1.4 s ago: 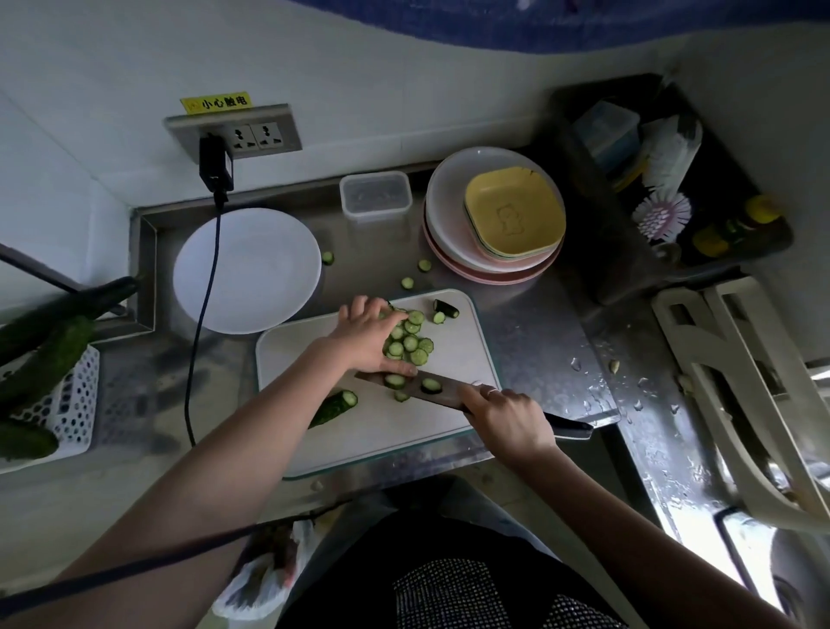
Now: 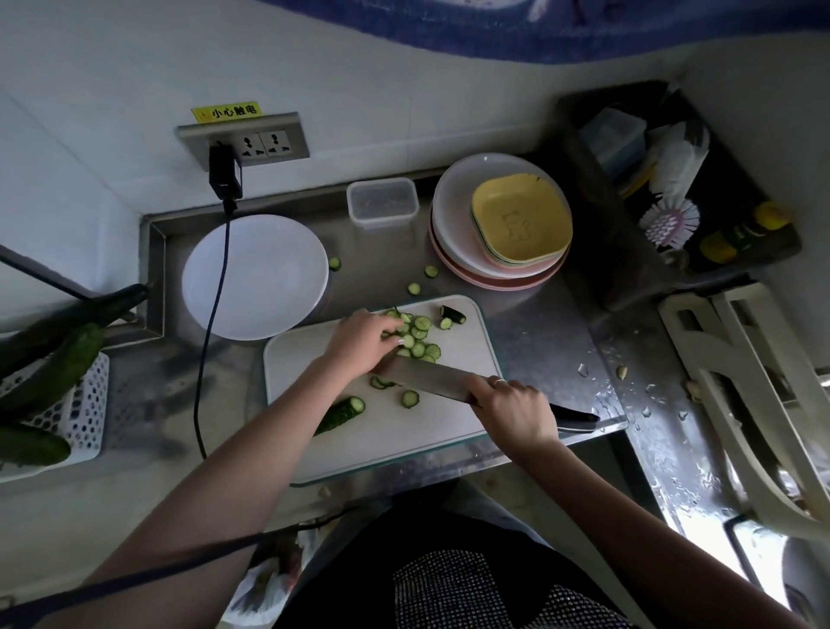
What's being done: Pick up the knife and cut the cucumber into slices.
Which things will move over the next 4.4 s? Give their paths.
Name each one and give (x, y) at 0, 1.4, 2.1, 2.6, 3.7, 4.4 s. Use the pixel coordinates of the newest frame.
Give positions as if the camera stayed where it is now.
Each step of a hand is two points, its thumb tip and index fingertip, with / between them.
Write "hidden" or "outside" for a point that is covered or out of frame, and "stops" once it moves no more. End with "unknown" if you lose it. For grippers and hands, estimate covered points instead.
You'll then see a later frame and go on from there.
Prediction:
kitchen knife with black handle: (451, 384) (387, 377) (393, 373) (396, 369) (380, 404) (385, 405)
partly cut cucumber: (338, 414) (353, 418) (344, 424) (359, 399) (347, 401) (351, 401)
pile of cucumber slices: (415, 337) (401, 347) (409, 339) stops
left hand: (400, 337)/(402, 321) (350, 435)/(354, 404) (341, 437)/(342, 411) (348, 417)/(355, 395) (352, 407)/(366, 392) (347, 403)/(359, 405)
right hand: (486, 414)/(482, 397) (404, 402)/(408, 395) (404, 384)/(413, 390) (404, 380)/(410, 387) (407, 435)/(397, 419) (422, 439)/(404, 418)

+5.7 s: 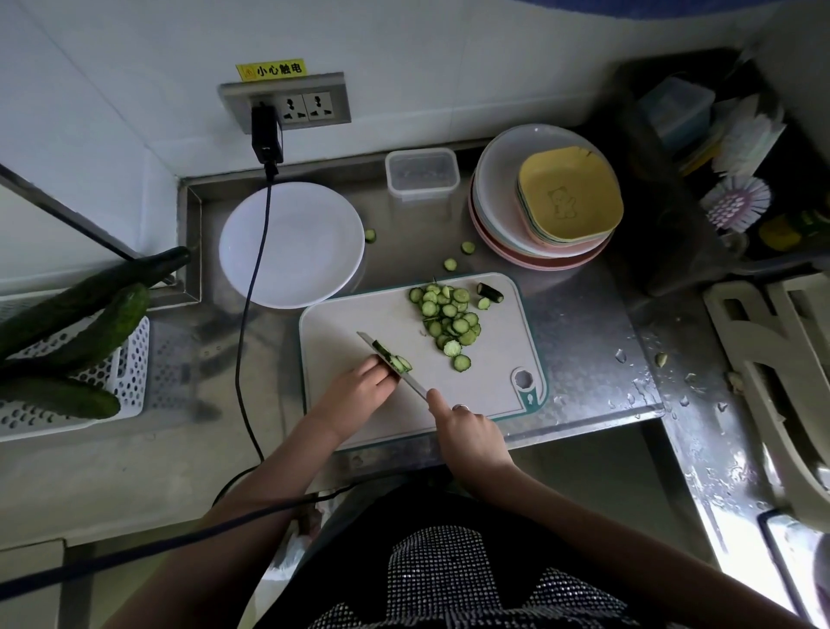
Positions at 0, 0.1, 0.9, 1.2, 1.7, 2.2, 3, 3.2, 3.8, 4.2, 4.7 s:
kitchen knife with black handle: (416, 386) (415, 387) (423, 385) (415, 388) (415, 388) (419, 385) (412, 387) (415, 380) (442, 370) (449, 367) (469, 346)
single cucumber slice: hidden hidden hidden hidden hidden (385, 365) (335, 478) stops
left hand: (381, 379)/(392, 375) (382, 381)/(394, 376) (382, 377)/(393, 379) (383, 382)/(391, 382) (377, 380)/(386, 382) (369, 376)/(380, 381) (369, 379)/(372, 387) (371, 378)/(379, 381) (376, 380)/(383, 370) (392, 379)/(381, 369) (412, 369)/(433, 341)
right hand: (446, 417)/(435, 400) (448, 419)/(433, 400) (461, 419)/(440, 395) (447, 419)/(434, 403) (456, 423)/(434, 400) (458, 420)/(438, 395) (452, 423)/(434, 400) (460, 418)/(438, 392) (450, 378)/(459, 389) (455, 363)/(457, 379) (470, 343)/(469, 358)

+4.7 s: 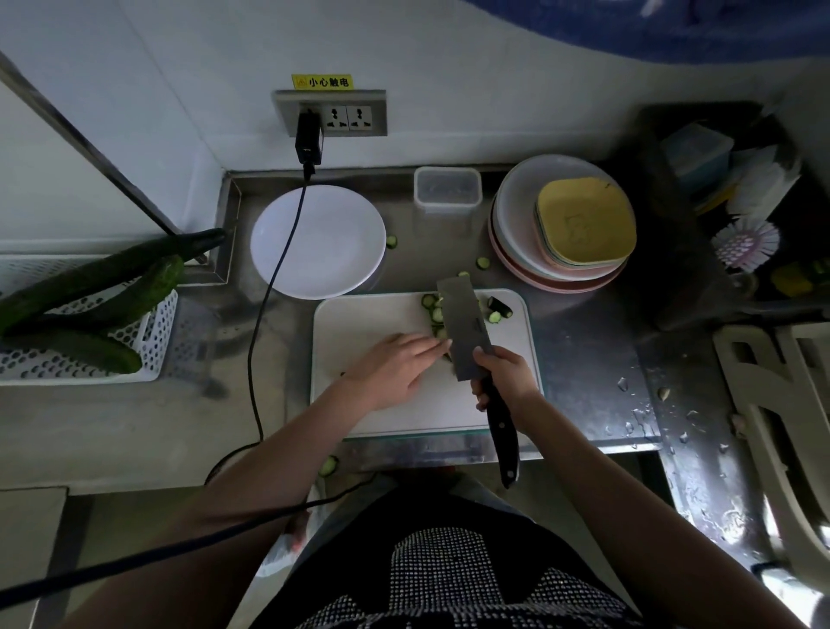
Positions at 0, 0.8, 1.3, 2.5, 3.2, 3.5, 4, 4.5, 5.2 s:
kitchen knife with black handle: (472, 353) (492, 359) (492, 371) (457, 343) (442, 362) (485, 350) (465, 361) (407, 387) (401, 380)
left hand: (415, 369)/(438, 345) (460, 342)/(450, 345) (454, 340)/(453, 334) (345, 444)/(332, 418) (317, 477)/(320, 468) (404, 344)/(398, 339) (392, 392)/(395, 373) (379, 378)/(390, 368) (372, 370)/(384, 368)
right hand: (473, 350)/(470, 365) (528, 396)/(519, 379) (532, 406)/(525, 391) (468, 351)/(474, 351) (445, 365)/(454, 364) (493, 357)/(502, 362) (476, 379)/(479, 385) (425, 413)/(419, 398) (435, 421)/(421, 394)

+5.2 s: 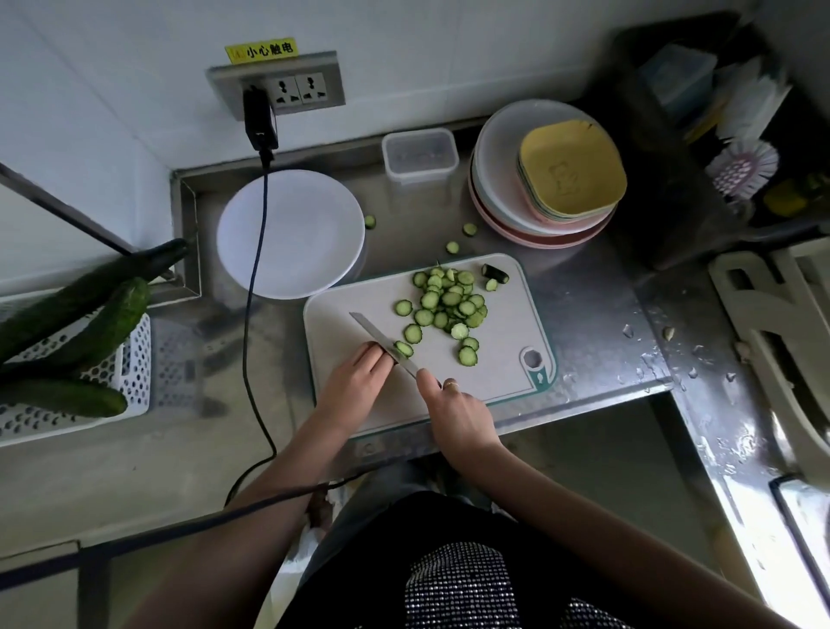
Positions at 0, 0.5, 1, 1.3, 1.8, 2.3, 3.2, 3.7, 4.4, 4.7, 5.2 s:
kitchen knife with black handle: (409, 367) (412, 376) (415, 370) (410, 373) (414, 377) (414, 380) (460, 357) (440, 351) (455, 346) (461, 349) (471, 341)
partly cut cucumber: (385, 357) (386, 359) (384, 359) (379, 358) (382, 359) (379, 358) (384, 359) (386, 352) (384, 347) (383, 344) (381, 340)
left hand: (377, 362)/(388, 358) (377, 366)/(387, 367) (380, 367)/(386, 367) (383, 363)/(384, 365) (378, 363)/(384, 363) (381, 362)/(382, 365) (382, 359)/(383, 362) (379, 358)/(381, 360) (416, 339)/(428, 329) (444, 338)/(438, 333) (463, 347)/(451, 351)
right hand: (451, 403)/(431, 378) (453, 412)/(432, 389) (454, 405)/(435, 381) (451, 410)/(431, 384) (455, 411)/(434, 387) (456, 417)/(437, 395) (464, 356)/(469, 365) (445, 349)/(452, 362) (478, 368)/(484, 353) (505, 375)/(494, 355) (505, 372)/(500, 357)

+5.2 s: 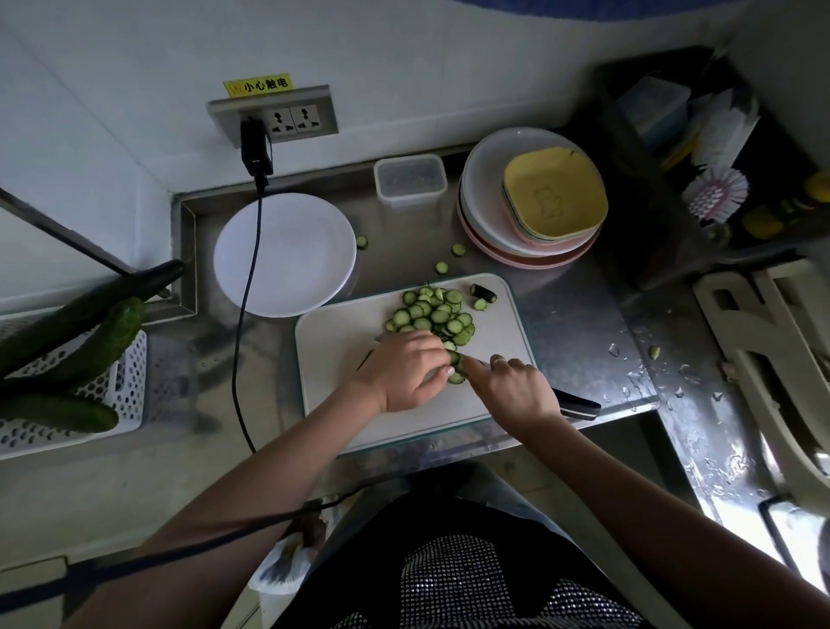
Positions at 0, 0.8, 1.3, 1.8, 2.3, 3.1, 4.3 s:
kitchen knife with black handle: (458, 359) (435, 359) (406, 375) (404, 372) (406, 362) (405, 374) (445, 365)
partly cut cucumber: (367, 358) (373, 362) (369, 364) (370, 361) (373, 360) (369, 364) (372, 379)
left hand: (446, 365)/(435, 369) (368, 359)/(359, 336) (349, 397)/(369, 361) (348, 398)/(374, 359) (343, 399)/(372, 361) (347, 385)/(369, 364) (367, 275)/(385, 287)
right hand: (491, 390)/(485, 375) (450, 375)/(450, 361) (441, 420)/(427, 382) (431, 380)/(415, 363) (450, 384)/(424, 364) (451, 401)/(426, 378) (453, 351)/(459, 367)

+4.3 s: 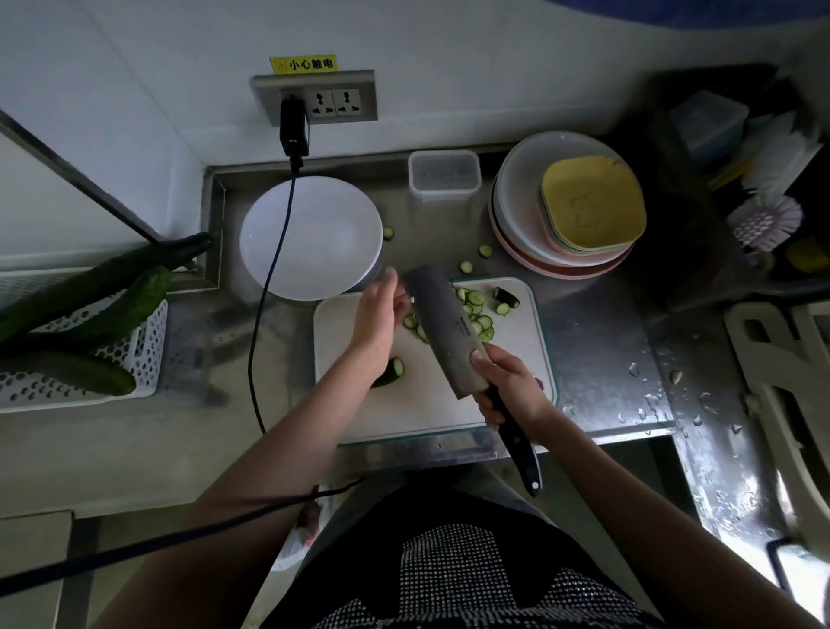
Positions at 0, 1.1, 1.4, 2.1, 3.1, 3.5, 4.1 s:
kitchen knife with black handle: (462, 367) (437, 360) (414, 373) (399, 382) stops
left hand: (393, 268)/(409, 282) (385, 377)/(375, 367) (377, 391)/(384, 377) (374, 389)/(381, 375) (368, 395)/(377, 374) (363, 392)/(374, 378) (363, 400)/(372, 382)
right hand: (471, 353)/(476, 370) (449, 377)/(452, 373) (427, 401)/(426, 391) (432, 417)/(416, 388) (425, 406)/(417, 397) (440, 419)/(420, 394) (432, 414)/(416, 389)

